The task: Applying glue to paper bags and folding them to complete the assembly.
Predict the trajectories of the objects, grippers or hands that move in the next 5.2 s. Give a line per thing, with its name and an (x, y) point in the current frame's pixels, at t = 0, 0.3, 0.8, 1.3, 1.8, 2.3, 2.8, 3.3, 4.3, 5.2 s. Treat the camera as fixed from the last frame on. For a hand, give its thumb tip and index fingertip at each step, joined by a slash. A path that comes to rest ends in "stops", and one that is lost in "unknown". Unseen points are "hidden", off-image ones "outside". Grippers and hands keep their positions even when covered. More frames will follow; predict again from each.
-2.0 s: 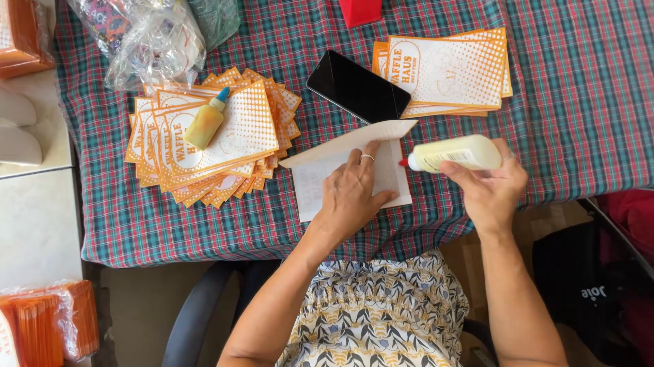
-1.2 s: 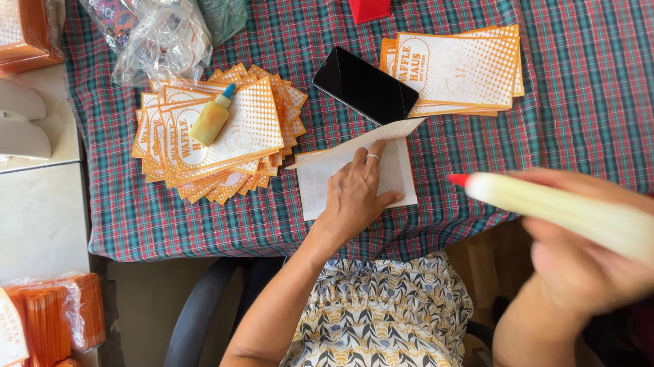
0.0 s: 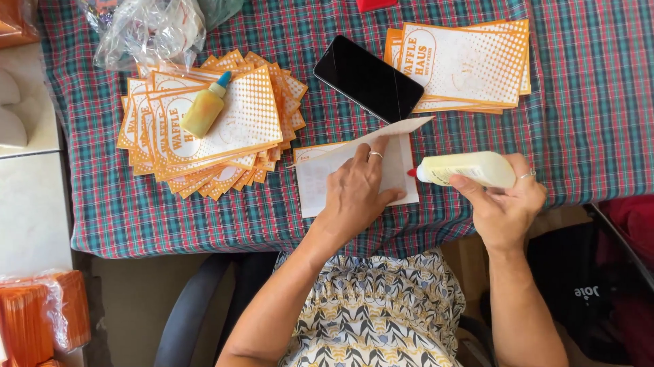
white glue bottle with red tip: (465, 170) (460, 134) (478, 190) (441, 204) (358, 210) (494, 156) (486, 154) stops
small yellow glue bottle with blue tip: (205, 108) (205, 108) (205, 108) (205, 108) (205, 108) (205, 108) (205, 108) (205, 108) (205, 108) (190, 102)
orange and white Waffle Haus paper bag: (357, 171) (357, 175) (356, 172) (358, 175) (357, 174) (358, 178) (355, 173) (354, 173) (354, 175) (318, 171)
left hand: (403, 193)/(384, 139) (403, 193)/(384, 138) (402, 192)/(384, 138) (385, 174)/(377, 162) (375, 152)/(382, 161) (376, 244)/(374, 244) (325, 210)/(327, 205) (320, 212)/(327, 204) (322, 174)/(320, 139) (195, 116)/(163, 91)
right hand: (454, 177)/(483, 169) (449, 139)/(475, 128) (470, 197)/(495, 187) (434, 209)/(458, 199) (352, 221)/(369, 204) (496, 143)/(524, 112) (416, 195)/(404, 195) (411, 197)/(403, 192) (410, 201)/(402, 138) (376, 177)/(350, 158)

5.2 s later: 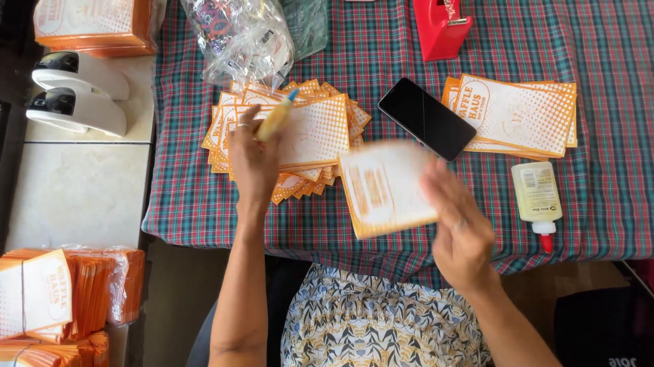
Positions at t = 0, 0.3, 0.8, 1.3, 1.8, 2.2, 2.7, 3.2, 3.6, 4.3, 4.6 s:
white glue bottle with red tip: (538, 198) (538, 198) (538, 198) (538, 198) (538, 198) (538, 198) (538, 198) (538, 198) (577, 201) (510, 185) (516, 213)
small yellow glue bottle with blue tip: (275, 118) (217, 98) (297, 124) (287, 132) stops
orange and white Waffle Haus paper bag: (393, 189) (297, 127) (298, 133) stops
orange and white Waffle Haus paper bag: (513, 115) (513, 115) (512, 114) (616, 97) (412, 202) (409, 199) (407, 201) (405, 201) (403, 195) stops
left hand: (277, 131)/(257, 106) (235, 116)/(203, 104) (312, 142)/(301, 127) (333, 161)/(329, 147) (430, 246)/(433, 220) (414, 231)/(412, 227) (409, 211)/(400, 210) (423, 210)/(424, 219) (436, 216)/(436, 171) (438, 229)/(436, 171) (442, 229)/(437, 173)
right hand: (440, 202)/(423, 181) (282, 180)/(293, 138) (533, 130)/(546, 103) outside (449, 207)/(449, 202) (497, 204)/(492, 194) (474, 218)/(450, 222) (517, 200)/(525, 184) (549, 207)/(583, 184) (491, 189)/(519, 182) (501, 224)/(519, 210)

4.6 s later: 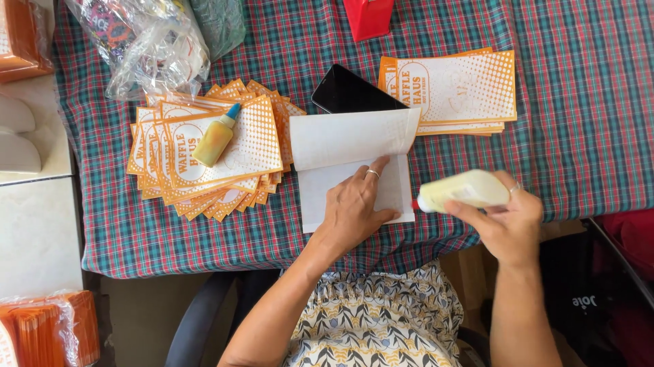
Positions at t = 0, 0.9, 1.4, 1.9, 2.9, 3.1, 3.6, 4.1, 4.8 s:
white glue bottle with red tip: (462, 193) (454, 166) (457, 166) (470, 208) (363, 228) (475, 200) (484, 178) stops
orange and white Waffle Haus paper bag: (356, 180) (356, 183) (355, 185) (354, 182) (354, 189) (355, 197) (356, 191) stops
left hand: (398, 214)/(385, 159) (393, 216)/(383, 157) (393, 215)/(383, 156) (397, 214)/(384, 157) (374, 173)/(384, 171) (381, 234)/(385, 224) (324, 235)/(326, 225) (323, 226)/(328, 220) (343, 223)/(333, 214)
right hand: (450, 206)/(466, 188) (437, 172)/(467, 160) (439, 170)/(469, 158) (457, 215)/(482, 203) (348, 240)/(360, 219) (474, 204)/(523, 170) (449, 193)/(446, 200) (406, 218)/(397, 216) (404, 219)/(397, 162)

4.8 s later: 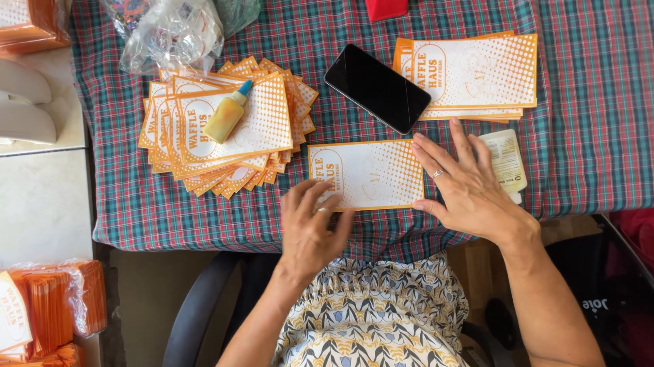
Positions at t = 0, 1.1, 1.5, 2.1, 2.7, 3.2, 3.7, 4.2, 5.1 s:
white glue bottle with red tip: (504, 165) (504, 165) (504, 165) (504, 165) (504, 165) (504, 165) (504, 165) (504, 165) (512, 151)
small yellow glue bottle with blue tip: (227, 115) (231, 114) (126, 108) (234, 113) (228, 115) stops
orange and white Waffle Haus paper bag: (367, 175) (360, 212) (259, 92) (234, 123) stops
orange and white Waffle Haus paper bag: (474, 72) (474, 72) (474, 72) (474, 73) (429, 140) (369, 176) (369, 173) (371, 175) (366, 167)
left hand: (352, 207)/(341, 197) (241, 128)/(199, 95) (144, 119)/(105, 107) (242, 121)/(223, 105) (299, 179)/(300, 178) (369, 209)/(370, 204) (374, 196)/(373, 184) (393, 220)/(402, 216) (410, 183)/(395, 136)
right hand: (414, 205)/(410, 146) (387, 216)/(357, 207) (251, 133)/(230, 105) (498, 82)/(538, 62) (475, 147)/(493, 137) (436, 182)/(436, 166) (453, 184)/(451, 168) (428, 188)/(398, 185) (497, 161)/(527, 136)

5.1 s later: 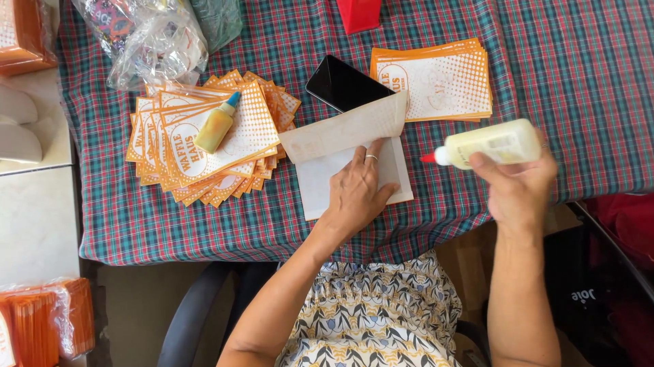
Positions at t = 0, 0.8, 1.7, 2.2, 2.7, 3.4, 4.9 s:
white glue bottle with red tip: (487, 146) (445, 135) (460, 173) (460, 193) (362, 212) (485, 154) (486, 155)
left hand: (396, 183)/(379, 139) (396, 193)/(377, 139) (401, 192)/(378, 138) (387, 179)/(381, 142) (377, 160)/(385, 157) (369, 239)/(375, 243) (329, 226)/(326, 213)
right hand: (474, 156)/(500, 132) (421, 136)/(452, 118) (446, 177)/(468, 169) (448, 197)/(471, 192) (354, 218)/(367, 206) (486, 147)/(502, 111) (402, 193)/(395, 158)

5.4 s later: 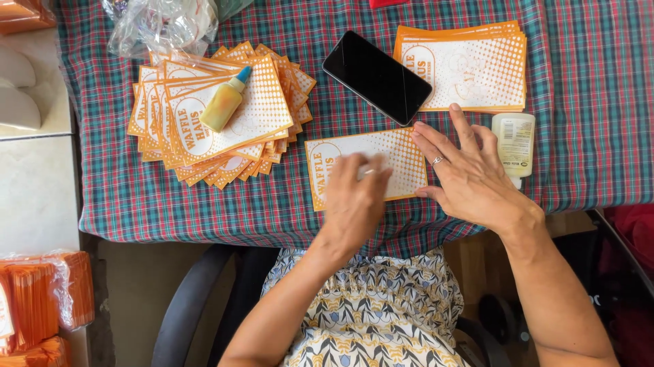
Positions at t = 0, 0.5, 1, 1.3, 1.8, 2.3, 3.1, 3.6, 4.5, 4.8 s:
small yellow glue bottle with blue tip: (225, 103) (225, 103) (225, 103) (225, 103) (227, 98) (143, 88) (216, 103) (216, 111) stops
orange and white Waffle Haus paper bag: (367, 169) (366, 168) (367, 170) (365, 171) (347, 179) (232, 115) stops
orange and white Waffle Haus paper bag: (463, 72) (463, 72) (463, 72) (463, 72) (463, 72) (463, 72) (581, 36) (367, 160) (345, 191) (344, 185)
left hand: (385, 170)/(386, 164) (332, 162)/(315, 139) (382, 203)/(310, 147) (380, 210)/(312, 144) (235, 113)/(198, 80) (147, 105)/(116, 82) (256, 121)/(248, 107) (372, 203)/(368, 181) (345, 228)/(342, 217) (340, 217)/(335, 216)
right hand: (421, 192)/(416, 133) (420, 194)/(415, 131) (394, 178)/(409, 136) (405, 175)/(430, 135) (402, 186)/(385, 177) (229, 173)/(240, 111) (627, 48)/(619, 59) (405, 163)/(412, 153) (465, 182)/(461, 167) (450, 187)/(446, 172)

